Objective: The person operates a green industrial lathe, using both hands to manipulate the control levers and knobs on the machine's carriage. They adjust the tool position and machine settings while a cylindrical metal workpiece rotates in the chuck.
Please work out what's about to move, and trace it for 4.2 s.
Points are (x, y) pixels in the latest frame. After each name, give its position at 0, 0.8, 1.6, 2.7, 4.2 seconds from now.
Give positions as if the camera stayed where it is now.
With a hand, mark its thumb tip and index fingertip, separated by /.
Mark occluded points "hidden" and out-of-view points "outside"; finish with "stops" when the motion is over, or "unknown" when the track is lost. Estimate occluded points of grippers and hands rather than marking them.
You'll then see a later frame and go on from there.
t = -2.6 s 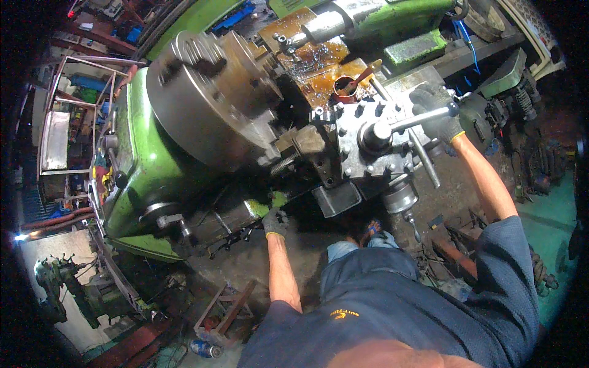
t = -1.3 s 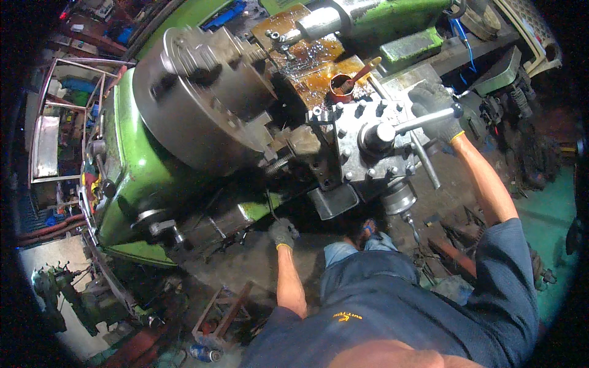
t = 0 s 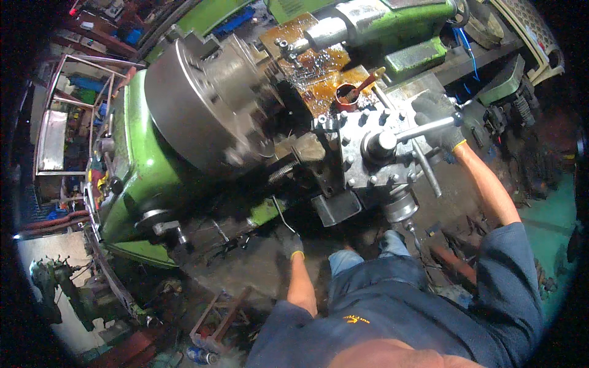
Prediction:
left hand: (293, 234)/(284, 233) (396, 121)/(384, 111) (384, 112)/(373, 116) (379, 115)/(367, 116) (382, 112)/(369, 121)
right hand: (419, 117)/(418, 109) (413, 117)/(415, 108) stops

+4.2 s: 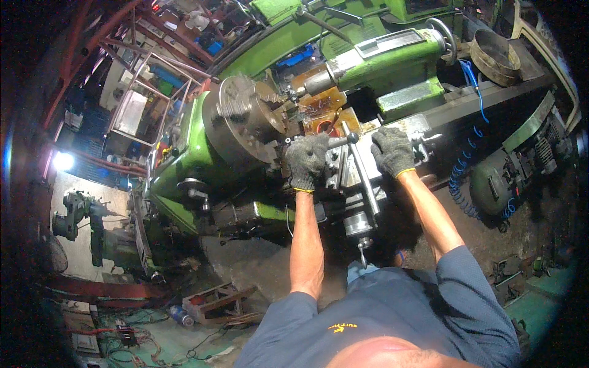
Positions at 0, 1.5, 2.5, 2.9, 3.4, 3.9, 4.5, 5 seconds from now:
right hand: (374, 147)/(379, 140) (390, 152)/(391, 145) stops

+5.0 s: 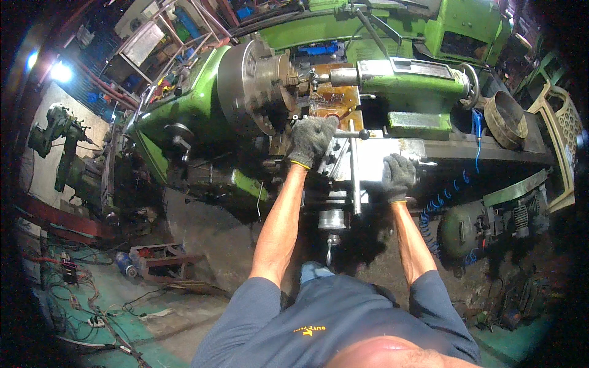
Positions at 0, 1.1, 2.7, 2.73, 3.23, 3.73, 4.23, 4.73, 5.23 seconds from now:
green lathe tailstock with handwheel: (412, 86) (412, 86) (412, 86) (412, 86) (412, 86) (412, 86) (412, 86) (429, 91) (418, 91)
left hand: (335, 122)/(330, 127) (336, 120)/(329, 129) (342, 122)/(331, 133) (342, 123)/(331, 134) (344, 126)/(339, 133) (347, 128)/(340, 134) (338, 130)/(331, 136) (396, 148)/(385, 151) (392, 156)/(383, 157)
right hand: (387, 165)/(388, 159) (386, 165)/(387, 160) (390, 165)/(391, 159) (390, 166)/(391, 160) (393, 167)/(394, 161) (394, 168)/(396, 162) (458, 116)/(466, 108) (479, 87)/(488, 91) (485, 90)/(492, 92)

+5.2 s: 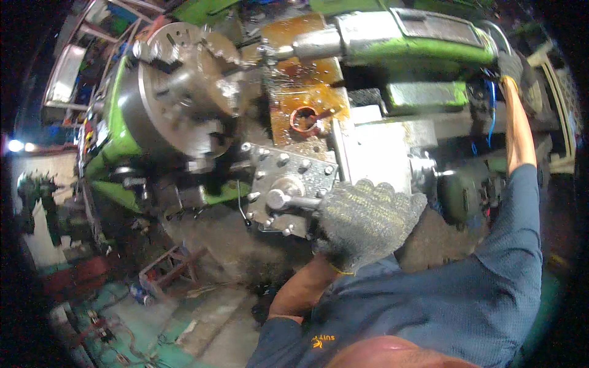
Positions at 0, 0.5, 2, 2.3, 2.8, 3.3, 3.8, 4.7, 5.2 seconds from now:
blue air blow gun: (490, 89) (490, 89) (490, 89) (490, 89) (490, 89) (490, 89) (491, 90) (473, 107) (340, 68)
green lathe tailstock with handwheel: (419, 44) (420, 49) (419, 50) (417, 49) (425, 51) (444, 48) stops
left hand: (409, 204)/(395, 201) (395, 232)/(409, 213) (395, 234)/(405, 219) (399, 236)/(407, 223) (399, 218)/(397, 212) (403, 187)/(377, 204) (357, 183)/(352, 189) (381, 148)/(361, 177) (371, 142)/(354, 168)
right hand: (503, 51)/(510, 55) (502, 50)/(506, 51) (503, 52)/(507, 53) (503, 50)/(506, 53) (504, 53)/(508, 52) (499, 50)/(502, 51) (479, 90)/(484, 86) (467, 121)/(463, 100) (351, 90)/(342, 64)

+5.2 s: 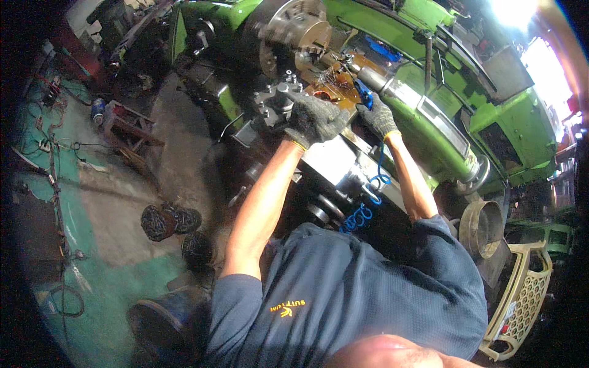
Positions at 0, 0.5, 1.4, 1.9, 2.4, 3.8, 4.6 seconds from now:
blue air blow gun: (364, 93) (354, 86) (349, 74) (347, 74) (361, 81) (453, 210) (447, 195)
left hand: (344, 113)/(326, 120) (346, 116)/(330, 122) (345, 115)/(328, 124) (343, 117)/(325, 122) (342, 111)/(325, 121) (317, 117)/(313, 114) (345, 126)/(330, 129)
right hand: (358, 107)/(367, 95) (350, 96)/(360, 89) (340, 83)/(345, 77) (337, 80)/(342, 83) (351, 92)/(358, 89) (444, 203)/(454, 208) (334, 107)/(344, 101)

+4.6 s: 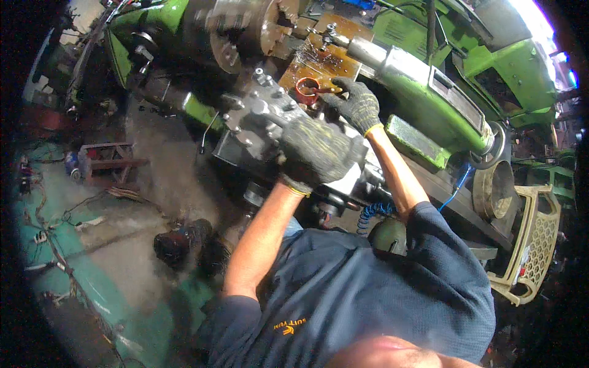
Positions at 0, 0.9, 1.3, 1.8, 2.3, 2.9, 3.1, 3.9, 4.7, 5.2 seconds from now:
thin bent metal control lever: (208, 131) (208, 131) (208, 131) (217, 133) (206, 118) (206, 110) hidden hidden hidden hidden
small oil brush with red and yellow handle: (324, 90) (348, 63) (329, 29) (332, 52) (325, 87) stops
left hand: (354, 138)/(335, 144) (351, 176)/(349, 167) (223, 144)/(223, 140) (213, 154)/(207, 152) (206, 132)/(205, 130) (194, 125)/(192, 117) (241, 126)/(238, 97) (279, 160)/(283, 132) (284, 161)/(284, 131) (279, 139)/(280, 113)
right hand: (328, 96)/(337, 84) (352, 64)/(358, 66) (352, 34)/(354, 35) (369, 65)/(375, 62) (343, 96)/(356, 93) (441, 186)/(443, 179) (462, 170)/(461, 170) (444, 174)/(445, 176) (442, 175)/(442, 177) (433, 159)/(432, 162)

